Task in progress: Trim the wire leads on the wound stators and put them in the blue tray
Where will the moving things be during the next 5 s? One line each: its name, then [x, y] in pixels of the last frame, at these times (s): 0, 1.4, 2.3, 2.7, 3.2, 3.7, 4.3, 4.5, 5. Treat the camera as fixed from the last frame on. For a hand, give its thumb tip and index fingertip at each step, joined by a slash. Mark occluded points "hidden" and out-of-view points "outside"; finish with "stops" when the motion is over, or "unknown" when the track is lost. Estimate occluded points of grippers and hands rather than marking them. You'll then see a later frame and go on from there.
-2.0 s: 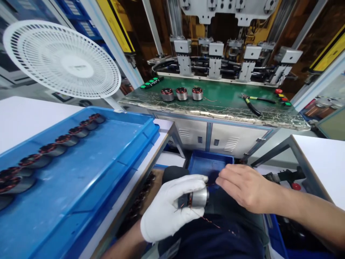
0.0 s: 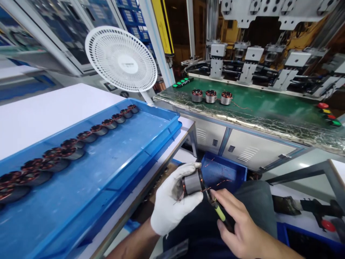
copper-wound stator: [197, 96] [197, 96] [200, 108] [222, 185] [208, 189] [211, 179] [195, 177] [190, 172] [193, 179]
green and black wire cutters: [219, 211] [249, 169] [283, 106] [291, 108] [291, 108] [291, 108] [278, 111] [265, 124] [223, 207]
left hand: [201, 194]/[193, 171] [98, 144]/[89, 141] [203, 115]/[206, 101] [225, 189]/[231, 172] [218, 200]/[219, 181] [221, 192]/[217, 167] [201, 186]/[196, 168] [196, 179]/[189, 161] [200, 185]/[195, 168]
right hand: [224, 220]/[212, 193] [264, 172]/[263, 152] [281, 108]/[289, 101] [234, 187]/[234, 193] [251, 194]/[245, 184] [238, 187]/[238, 196] [278, 117]/[282, 109] [269, 138]/[270, 122] [228, 223]/[215, 189]

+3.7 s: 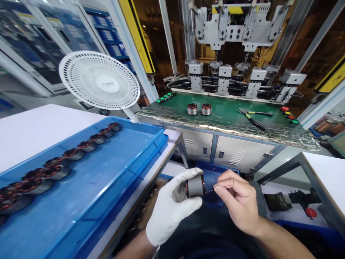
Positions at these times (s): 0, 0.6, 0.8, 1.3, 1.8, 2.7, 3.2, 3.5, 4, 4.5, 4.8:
copper-wound stator: [194, 186] [178, 188] [170, 184] [175, 189] [175, 191] [86, 165] hidden hidden hidden hidden hidden
copper-wound stator: [192, 109] [192, 109] [192, 109] [192, 109] [192, 109] [192, 109] [192, 109] [190, 109] [198, 176] [196, 213] [186, 181]
green and black wire cutters: [251, 116] [250, 116] [239, 129] [205, 211] [205, 208] [244, 133] [254, 115] [247, 116] [252, 113] stops
left hand: [201, 196]/[197, 174] [183, 194]/[176, 178] [177, 189]/[169, 172] [182, 193]/[175, 178] [182, 198]/[177, 183] [98, 168]/[92, 154] [108, 127]/[98, 125] [193, 113]/[190, 94] [201, 183]/[203, 170] [202, 236]/[207, 206] [189, 193]/[184, 171]
right hand: [215, 189]/[215, 197] [250, 121]/[253, 114] [244, 141]/[243, 127] [214, 227]/[198, 195] [212, 222]/[197, 196] unknown

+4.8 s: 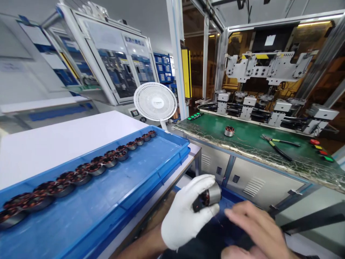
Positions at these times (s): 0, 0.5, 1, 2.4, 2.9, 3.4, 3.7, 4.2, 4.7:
copper-wound stator: [209, 196] [207, 197] [190, 189] [203, 210] [142, 159] hidden hidden hidden hidden
copper-wound stator: [229, 131] [229, 131] [229, 131] [229, 131] [229, 131] [229, 131] [229, 131] [231, 177] [234, 230]
green and black wire cutters: [274, 143] [274, 143] [270, 149] [225, 226] [255, 169] [269, 143] [271, 144] [277, 145] [277, 145]
left hand: [212, 208]/[212, 184] [211, 206]/[206, 185] [197, 197]/[191, 181] [206, 219]/[208, 199] [146, 166]/[145, 155] unknown
right hand: [235, 228]/[232, 214] [245, 196]/[242, 201] [267, 157]/[269, 147] [227, 244]/[213, 207] unknown

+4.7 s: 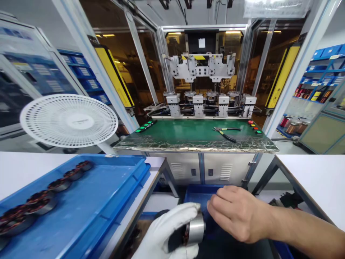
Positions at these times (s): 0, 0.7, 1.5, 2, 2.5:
copper-wound stator: [194, 228] [170, 209] [145, 213] [154, 215] [159, 223]
green and black wire cutters: [224, 132] [224, 132] [216, 180] [191, 233] [196, 226]
left hand: [191, 244]/[192, 214] [175, 220]/[169, 193] [153, 218]/[140, 202] [161, 221]/[150, 203] [163, 232]/[156, 213]
right hand: [216, 217]/[214, 216] [193, 205]/[195, 216] [220, 186]/[208, 169] [197, 248]/[176, 221] [206, 255]/[184, 216]

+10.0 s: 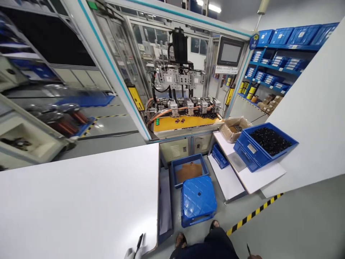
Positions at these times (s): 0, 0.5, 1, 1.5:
green and black wire cutters: hidden [234, 188] [194, 157] [163, 118]
black marker pen: [140, 242] [152, 162] [158, 120] [158, 120]

